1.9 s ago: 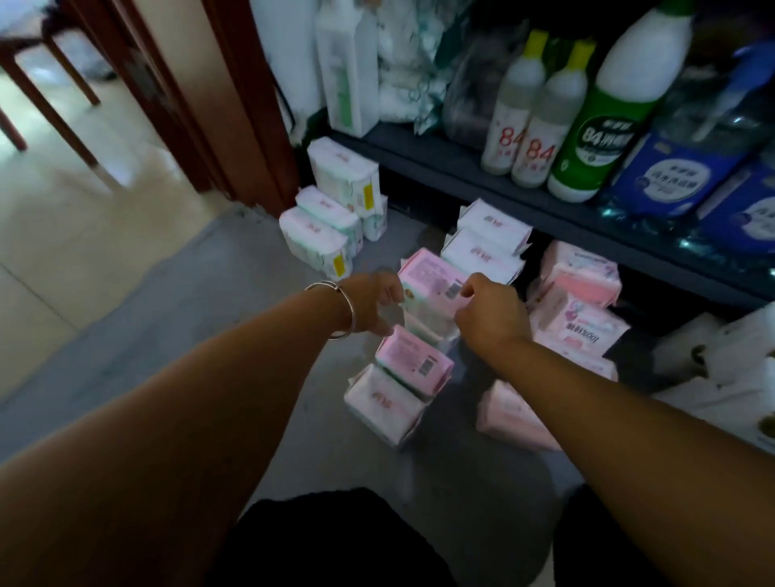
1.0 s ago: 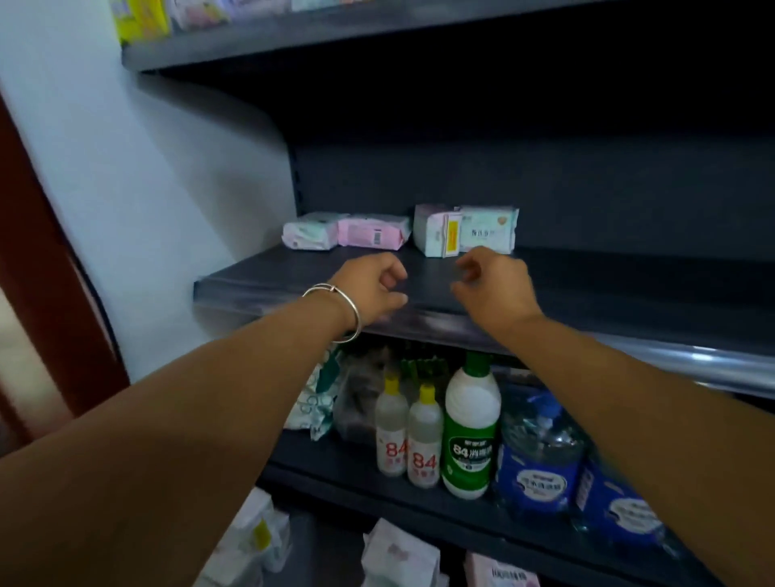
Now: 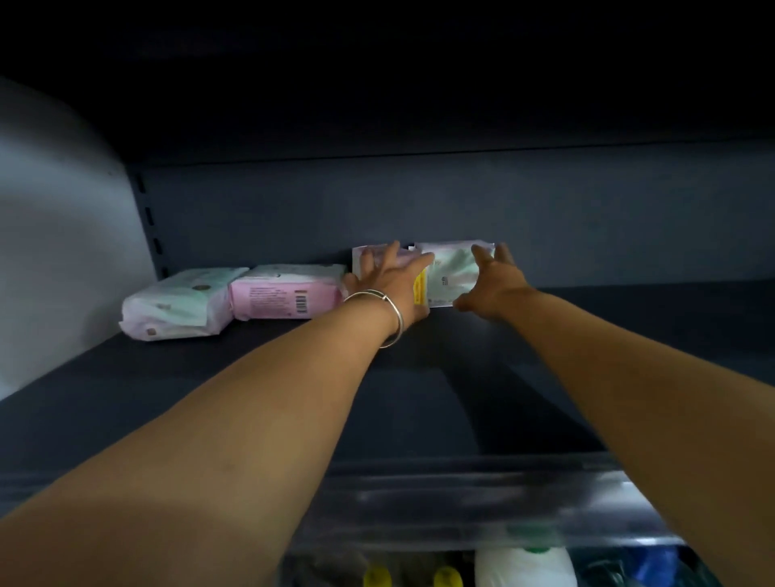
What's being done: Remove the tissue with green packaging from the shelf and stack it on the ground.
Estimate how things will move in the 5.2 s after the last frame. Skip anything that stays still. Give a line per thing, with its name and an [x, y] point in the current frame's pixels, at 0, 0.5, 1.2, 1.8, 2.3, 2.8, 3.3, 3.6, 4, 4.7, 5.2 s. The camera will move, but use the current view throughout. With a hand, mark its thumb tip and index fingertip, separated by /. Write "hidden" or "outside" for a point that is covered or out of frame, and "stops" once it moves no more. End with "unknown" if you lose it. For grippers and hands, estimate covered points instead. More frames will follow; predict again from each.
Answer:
green tissue pack with pink barcode side: [394, 269] [393, 275] [374, 283] [378, 292] [348, 449] hidden hidden hidden hidden hidden hidden
green tissue pack with white top: [458, 272] [454, 274] [437, 281] [459, 282] [583, 398] outside outside hidden hidden hidden hidden
left hand: [427, 308]/[431, 250] [407, 305]/[426, 252] [400, 288]/[380, 255] [393, 291]/[345, 242] [372, 444]/[253, 299] unknown
right hand: [459, 301]/[473, 243] [473, 287]/[478, 240] [430, 283]/[465, 247] [459, 281]/[498, 247] [637, 399]/[669, 308] outside outside unknown

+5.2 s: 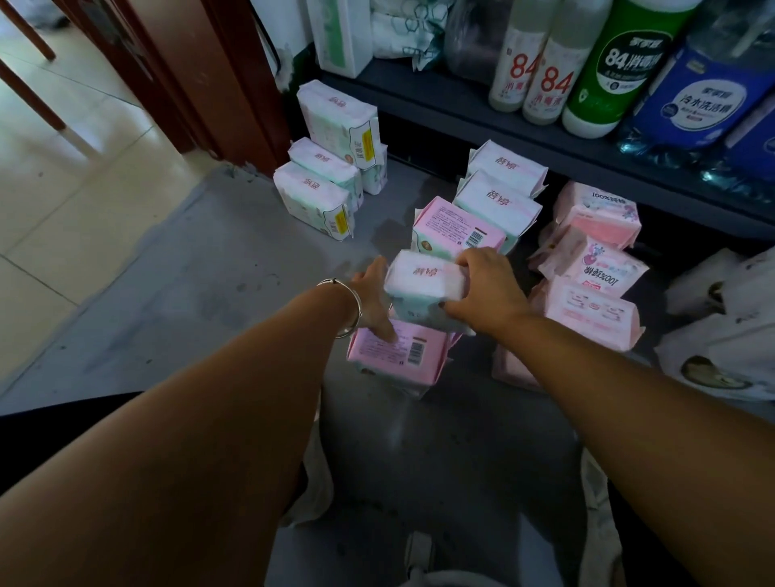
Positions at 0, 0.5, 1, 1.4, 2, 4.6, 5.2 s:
green tissue pack with white top: [427, 289] [440, 300] stops
green and white tissue pack: outside outside outside outside outside [287, 10] [291, 99]
pink and green tissue pack: outside outside outside outside outside outside [311, 45]
left hand: [394, 343]/[392, 270] [410, 294]/[416, 232] outside outside outside outside/[293, 16] [301, 104]/[282, 126]
right hand: [441, 301]/[453, 260] [455, 259]/[461, 218] outside outside outside outside [310, 29]/[317, 35]

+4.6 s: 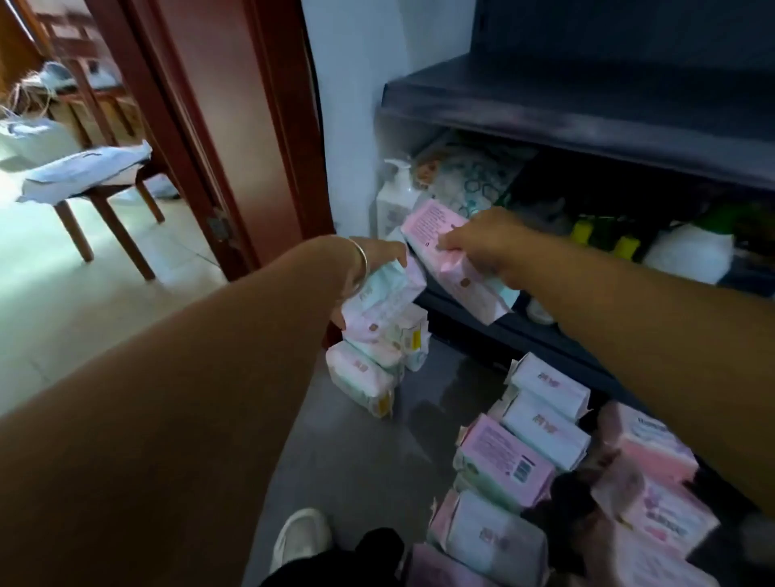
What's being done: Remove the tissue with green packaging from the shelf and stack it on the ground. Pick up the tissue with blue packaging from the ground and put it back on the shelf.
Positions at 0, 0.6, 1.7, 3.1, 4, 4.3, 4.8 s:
green and white tissue pack: [383, 294] [357, 305] [372, 325] [381, 328] hidden hidden hidden
pink and green tissue pack: [457, 260] [383, 277] [383, 281] [394, 287] hidden hidden hidden
left hand: [413, 271]/[385, 293] [367, 314]/[346, 323] [369, 293]/[351, 278] [550, 368]/[555, 338] outside outside outside
right hand: [435, 243]/[454, 238] [385, 267]/[388, 265] [395, 267]/[397, 266] [595, 380]/[590, 345] outside outside outside

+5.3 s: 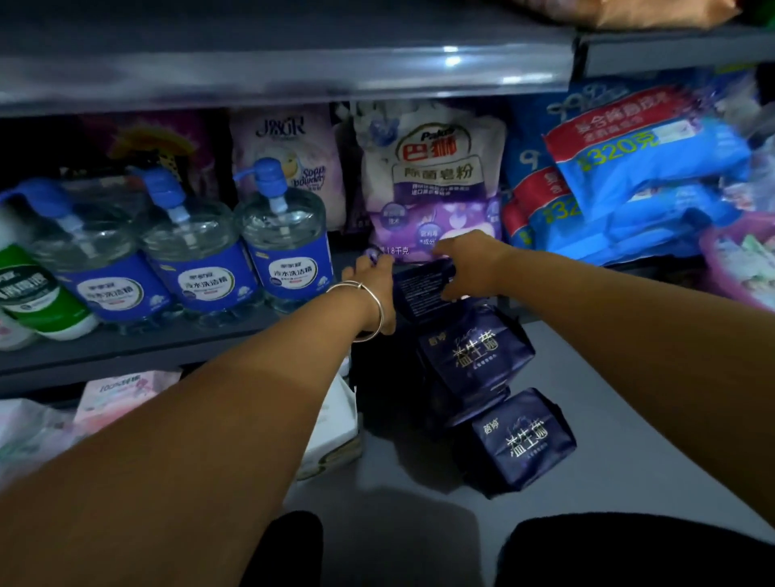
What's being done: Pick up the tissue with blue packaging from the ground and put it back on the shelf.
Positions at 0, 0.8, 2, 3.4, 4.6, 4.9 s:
dark blue tissue pack: [424, 288] [407, 298] [517, 241] outside outside outside
dark blue tissue pack: [473, 351] [473, 351] [489, 347] outside outside outside
left hand: [390, 331]/[387, 260] [378, 324]/[378, 283] [476, 392]/[447, 318] outside outside outside
right hand: [440, 297]/[435, 256] [428, 331]/[397, 276] [504, 256]/[525, 188] outside outside outside

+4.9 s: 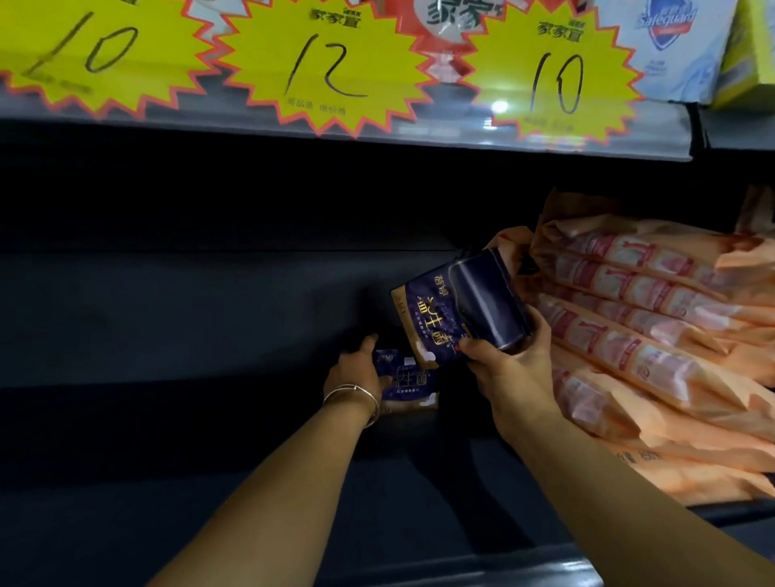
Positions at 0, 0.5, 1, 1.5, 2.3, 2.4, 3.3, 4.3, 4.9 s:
dark blue tissue pack: [460, 309] [447, 333] [416, 364] [401, 361] [427, 361] [430, 362] [414, 390] [427, 384] [417, 382]
dark blue tissue pack: [406, 381] [394, 379] hidden hidden hidden hidden [408, 328] stops
left hand: [386, 375]/[374, 330] [406, 365]/[384, 325] [397, 399]/[387, 321] [387, 346]/[385, 349] [344, 312]/[367, 332] [368, 333]/[367, 324] [377, 336]/[383, 351] [395, 336]/[398, 346] [385, 336]/[393, 346]
right hand: [457, 341]/[508, 299] [451, 362]/[488, 322] [444, 423]/[454, 344] [428, 383]/[438, 351] [392, 391]/[440, 352] [416, 376]/[450, 357] [437, 403]/[451, 359] [454, 379]/[461, 351] [447, 393]/[434, 347]

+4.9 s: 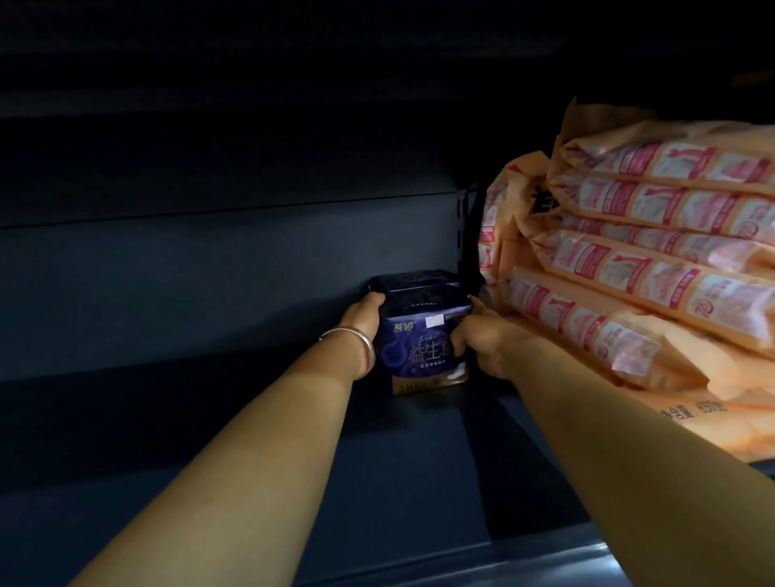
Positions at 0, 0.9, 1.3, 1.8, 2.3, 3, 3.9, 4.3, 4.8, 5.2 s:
left hand: [385, 296]/[394, 306] [405, 390]/[391, 360] outside outside outside outside outside unknown
right hand: [459, 353]/[440, 303] [528, 438]/[495, 383] outside outside outside outside outside unknown

